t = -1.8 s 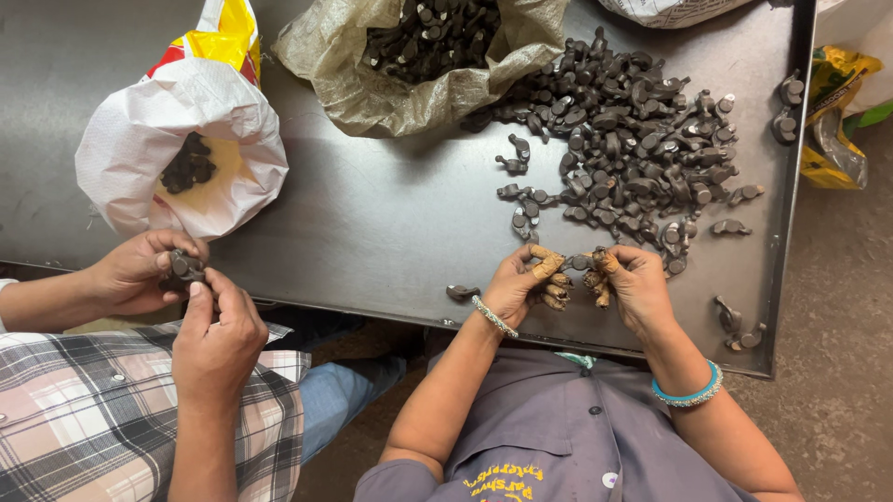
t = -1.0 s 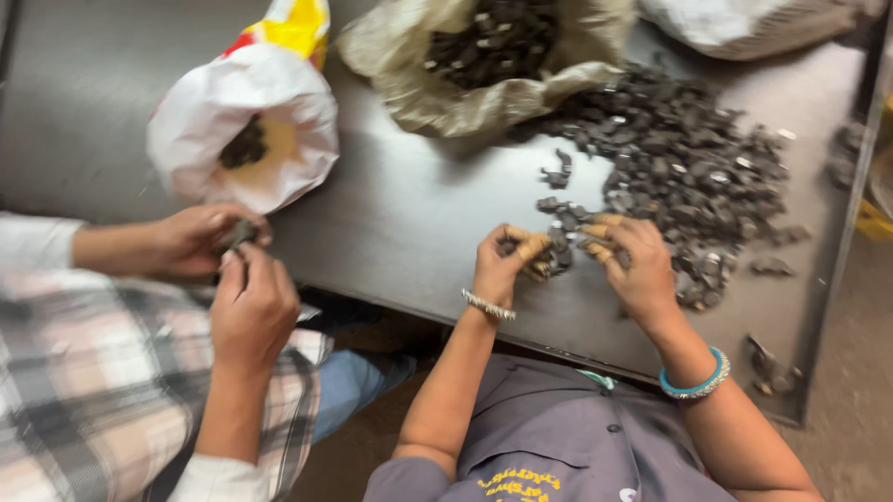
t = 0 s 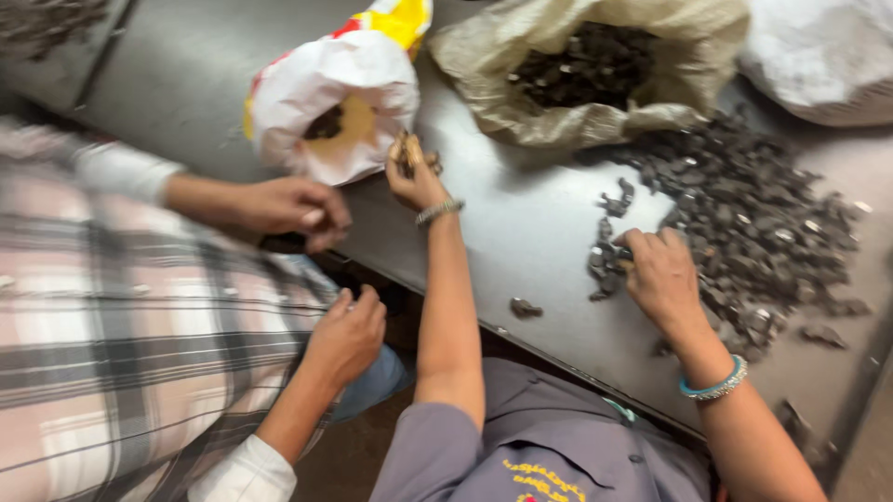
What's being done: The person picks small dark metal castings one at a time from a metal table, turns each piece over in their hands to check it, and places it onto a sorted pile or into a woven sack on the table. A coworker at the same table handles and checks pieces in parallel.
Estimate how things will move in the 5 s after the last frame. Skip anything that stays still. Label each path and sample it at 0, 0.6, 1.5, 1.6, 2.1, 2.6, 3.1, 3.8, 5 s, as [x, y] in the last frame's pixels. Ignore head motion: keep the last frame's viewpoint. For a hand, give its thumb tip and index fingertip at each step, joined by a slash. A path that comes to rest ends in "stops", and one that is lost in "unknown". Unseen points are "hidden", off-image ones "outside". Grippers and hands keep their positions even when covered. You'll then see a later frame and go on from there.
small dark metal casting: hidden [641, 335] [583, 325] [581, 311] hidden hidden hidden hidden hidden
small dark metal casting: hidden hidden hidden hidden [621, 307] [621, 305] [663, 325] [564, 295] [542, 266]
left hand: [433, 152]/[429, 140] [617, 326]/[619, 314] [591, 289]/[602, 307] [598, 285]/[598, 294] [599, 316]/[580, 242] [596, 309]/[579, 245] [609, 310]/[607, 258] [594, 297]/[590, 271] [539, 251]/[532, 260]
right hand: [635, 263]/[628, 245] [657, 351]/[673, 325] [639, 321]/[649, 299] [650, 296]/[658, 271] [645, 331]/[643, 307] [621, 269]/[637, 244] [671, 341]/[681, 306] [648, 350]/[678, 314] [643, 324]/[648, 297]

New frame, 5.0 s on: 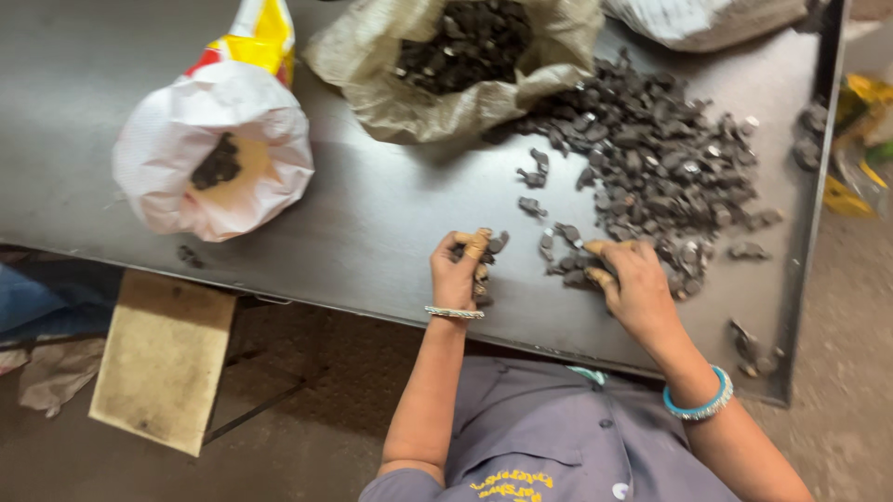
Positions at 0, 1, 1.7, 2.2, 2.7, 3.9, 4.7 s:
small dark metal casting: [491, 245] outside hidden hidden hidden hidden hidden
small dark metal casting: hidden hidden [616, 242] [592, 244] [594, 236] hidden hidden
left hand: [483, 232]/[479, 243] outside [435, 429]/[433, 406] [433, 447]/[421, 425] [432, 409]/[421, 391] [449, 44]/[481, 56] [517, 176]/[487, 105]
right hand: [598, 275]/[595, 249] [590, 257]/[587, 244] [638, 249]/[643, 229] [607, 243]/[595, 227] [606, 226]/[592, 228] [545, 134]/[568, 81] [566, 130]/[550, 100]

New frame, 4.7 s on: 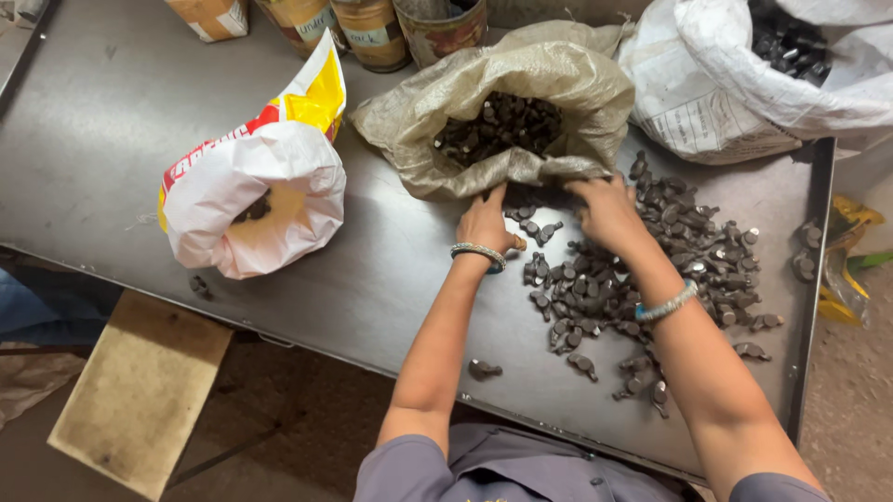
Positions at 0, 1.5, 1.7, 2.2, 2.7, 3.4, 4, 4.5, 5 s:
olive woven sack of castings: [497, 119] [498, 118] [500, 121] [498, 143] stops
left hand: [525, 246]/[504, 178] [533, 195]/[514, 167] [525, 201]/[508, 185] [508, 182]/[500, 181] [497, 285]/[494, 262] [535, 317]/[531, 281] [571, 353]/[566, 336] [565, 348]/[564, 337] [567, 348]/[564, 343]
right hand: [576, 211]/[563, 182] [620, 380]/[622, 365] [603, 365]/[609, 348] [573, 359]/[578, 339] [588, 377]/[597, 351] [620, 346]/[631, 330] [612, 355]/[617, 333] [613, 356]/[610, 335] [619, 355]/[604, 342]

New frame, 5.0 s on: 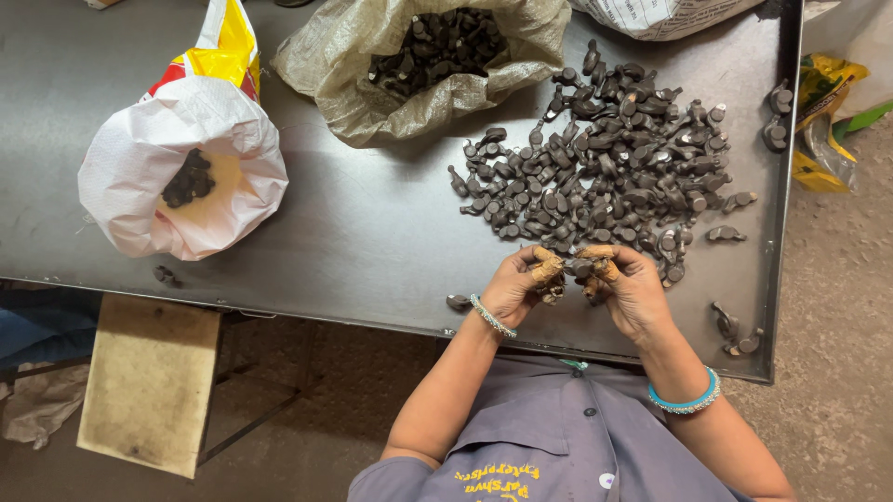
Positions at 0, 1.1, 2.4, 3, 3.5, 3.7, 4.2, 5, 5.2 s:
white, red and yellow woven sack: [184, 160] [184, 160] [184, 160] [184, 160] [184, 160] [184, 160] [204, 158] [245, 172] [245, 172]
handful of dark metal castings: hidden [519, 268] [538, 285] [544, 288] [466, 276] [327, 222] hidden hidden hidden
left hand: [553, 266]/[550, 262] [521, 245]/[528, 249] [546, 258]/[554, 257] [546, 254]/[557, 269] [471, 230]/[479, 241] [309, 192]/[325, 204] [296, 199]/[233, 182] [475, 238]/[466, 227] [561, 271]/[554, 251]
right hand: [604, 263]/[590, 253] [579, 247]/[564, 218] [585, 265]/[581, 243] [596, 261]/[586, 258] [581, 260]/[583, 239] [570, 266]/[564, 241] [580, 258]/[569, 241] [573, 272]/[586, 245] [583, 272]/[594, 244]

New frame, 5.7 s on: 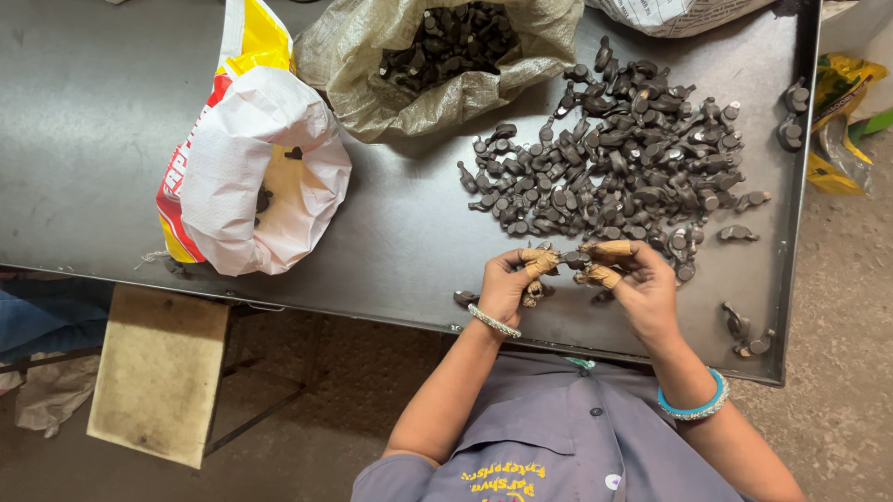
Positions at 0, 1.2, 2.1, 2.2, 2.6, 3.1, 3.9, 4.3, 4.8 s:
small dark metal casting: hidden hidden hidden hidden [546, 286] [599, 260] [576, 256] [557, 250] hidden
handful of dark metal castings: hidden [538, 291] [538, 286] [537, 286] [485, 260] [521, 276] [525, 283] [524, 275] [499, 267]
left hand: [547, 260]/[549, 258] [548, 258]/[547, 255] [543, 244]/[553, 247] [532, 237]/[549, 249] [499, 235]/[502, 224] [542, 267]/[548, 244] [543, 255]/[554, 242] [513, 226]/[548, 246] [518, 256]/[516, 227]
right hand: [599, 271]/[602, 248] [592, 275]/[586, 253] [589, 254]/[581, 258] [578, 259]/[568, 256] [541, 303]/[549, 267] [611, 262]/[610, 246] [625, 258]/[602, 241] [585, 256]/[570, 234] [574, 284]/[570, 255]

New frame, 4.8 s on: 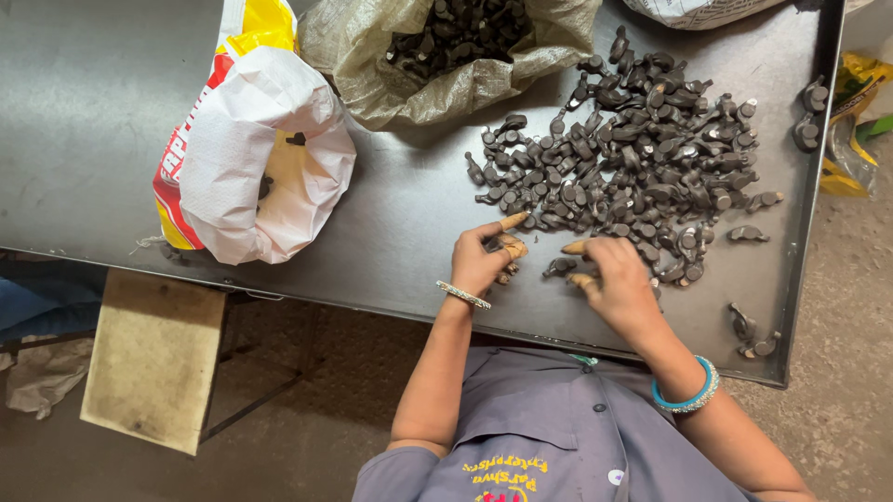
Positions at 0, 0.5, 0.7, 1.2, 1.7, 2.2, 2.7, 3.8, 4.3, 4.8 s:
small dark metal casting: [560, 266] [568, 246] [585, 248] [582, 246] hidden hidden hidden hidden hidden hidden
small dark metal casting: hidden hidden hidden hidden [572, 248] [591, 247] [578, 253] hidden hidden hidden
small dark metal casting: hidden hidden hidden hidden hidden hidden hidden [564, 251] [577, 259] [585, 254]
handful of dark metal castings: [501, 261] [520, 269] [541, 279] [539, 280] [498, 262] [549, 287] [545, 287] [506, 265] [536, 283] [545, 289]
left hand: [521, 250]/[519, 220] [537, 262]/[535, 242] [558, 276]/[564, 251] [544, 235]/[568, 247] [504, 225]/[518, 228] [569, 270]/[572, 270] [563, 267]/[565, 269] [518, 237]/[525, 234] [552, 260]/[556, 266] [555, 250]/[574, 261]
right hand: [576, 279]/[574, 251] [585, 259]/[591, 238] [607, 256]/[606, 239] [604, 248]/[591, 236] [584, 253]/[570, 241] [611, 252]/[621, 231] [594, 256]/[598, 236] [576, 260]/[576, 238] [594, 267]/[593, 247] [605, 253]/[589, 246]

